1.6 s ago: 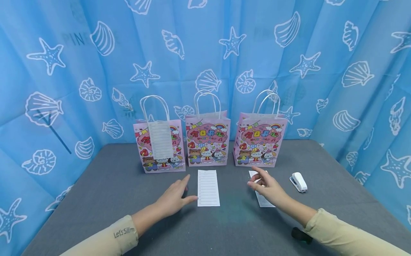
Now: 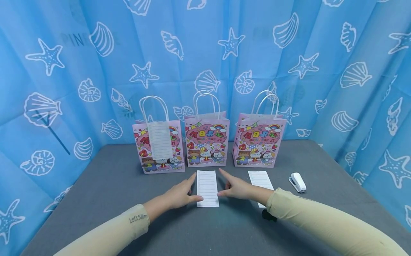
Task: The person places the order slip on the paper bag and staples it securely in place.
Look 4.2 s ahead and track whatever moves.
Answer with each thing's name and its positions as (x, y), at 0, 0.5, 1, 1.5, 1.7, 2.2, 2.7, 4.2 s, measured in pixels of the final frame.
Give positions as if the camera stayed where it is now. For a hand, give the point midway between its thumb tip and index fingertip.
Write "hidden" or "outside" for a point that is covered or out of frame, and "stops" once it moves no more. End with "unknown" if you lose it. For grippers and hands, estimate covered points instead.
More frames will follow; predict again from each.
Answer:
white lined order slip: (207, 188) (207, 188) (207, 188) (207, 189) (208, 188) (210, 175) (213, 158) (210, 139)
left hand: (204, 186) (206, 185) (205, 186) (204, 187) (206, 185) (209, 174) (203, 141) (206, 121)
right hand: (222, 181) (217, 182) (216, 185) (216, 186) (217, 182) (221, 163) (225, 147) (224, 121)

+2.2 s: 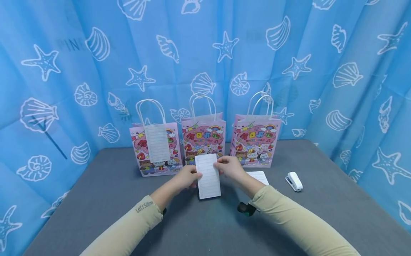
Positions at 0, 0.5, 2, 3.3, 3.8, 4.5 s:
white lined order slip: (208, 176) (210, 159) (207, 140) stops
left hand: (206, 175) (200, 142) (203, 123) stops
right hand: (218, 164) (222, 148) (221, 122) (218, 122) (217, 122) (233, 117)

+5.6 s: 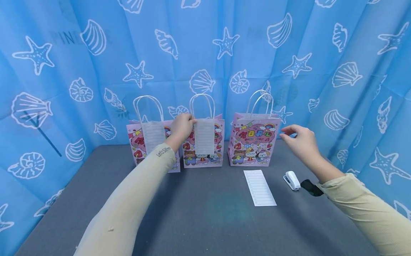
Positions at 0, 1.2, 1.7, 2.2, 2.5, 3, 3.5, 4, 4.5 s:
small white stapler: (292, 181) (292, 181) (292, 181) (291, 181) (290, 181) (288, 180) (287, 172) (285, 167) (282, 161)
right hand: (286, 133) (297, 162) (298, 171) (297, 178) (295, 179) (290, 180) (289, 172) (287, 165) (283, 158)

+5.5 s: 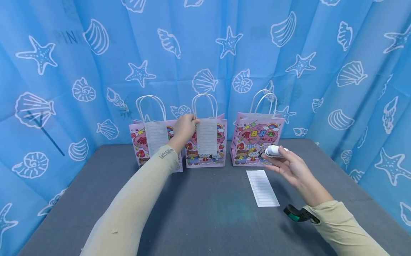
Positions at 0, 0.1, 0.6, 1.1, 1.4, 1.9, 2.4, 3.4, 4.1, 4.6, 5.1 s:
small white stapler: (276, 151) (276, 151) (273, 150) (268, 144) (263, 143) (254, 137) (244, 130) (220, 119) (207, 116) (205, 120) (205, 120)
right hand: (280, 146) (279, 144) (272, 146) (269, 140) (264, 139) (254, 134) (246, 130) (221, 120) (207, 118) (206, 123) (206, 123)

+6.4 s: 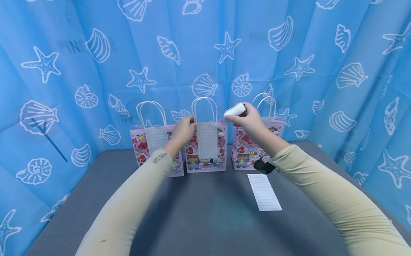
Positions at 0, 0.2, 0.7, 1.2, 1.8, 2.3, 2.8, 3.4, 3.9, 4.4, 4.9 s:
small white stapler: (235, 111) (243, 114) (267, 122) (288, 133) (296, 142) (305, 150) (309, 162) (306, 175) (303, 183) (301, 187) (301, 187)
left hand: (200, 121) (198, 119) (196, 120) (191, 123) (190, 133) (193, 141) (197, 150) (202, 158) (204, 163) (207, 165) (212, 167)
right hand: (235, 111) (243, 113) (266, 120) (283, 130) (297, 141) (306, 147) (313, 158) (311, 170) (309, 177) (303, 184) unknown

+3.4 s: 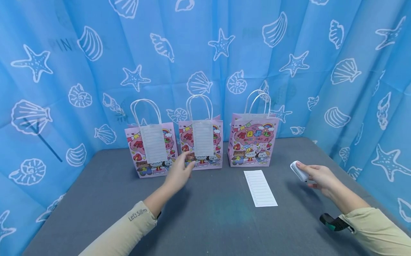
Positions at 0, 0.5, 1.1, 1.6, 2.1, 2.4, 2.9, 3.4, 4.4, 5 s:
small white stapler: (300, 171) (297, 178) (295, 182) stops
left hand: (197, 156) (200, 161) (203, 163) (208, 165) (216, 171) (223, 172) (237, 180) (248, 180) (253, 181) (255, 182)
right hand: (306, 166) (304, 173) (298, 180) unknown

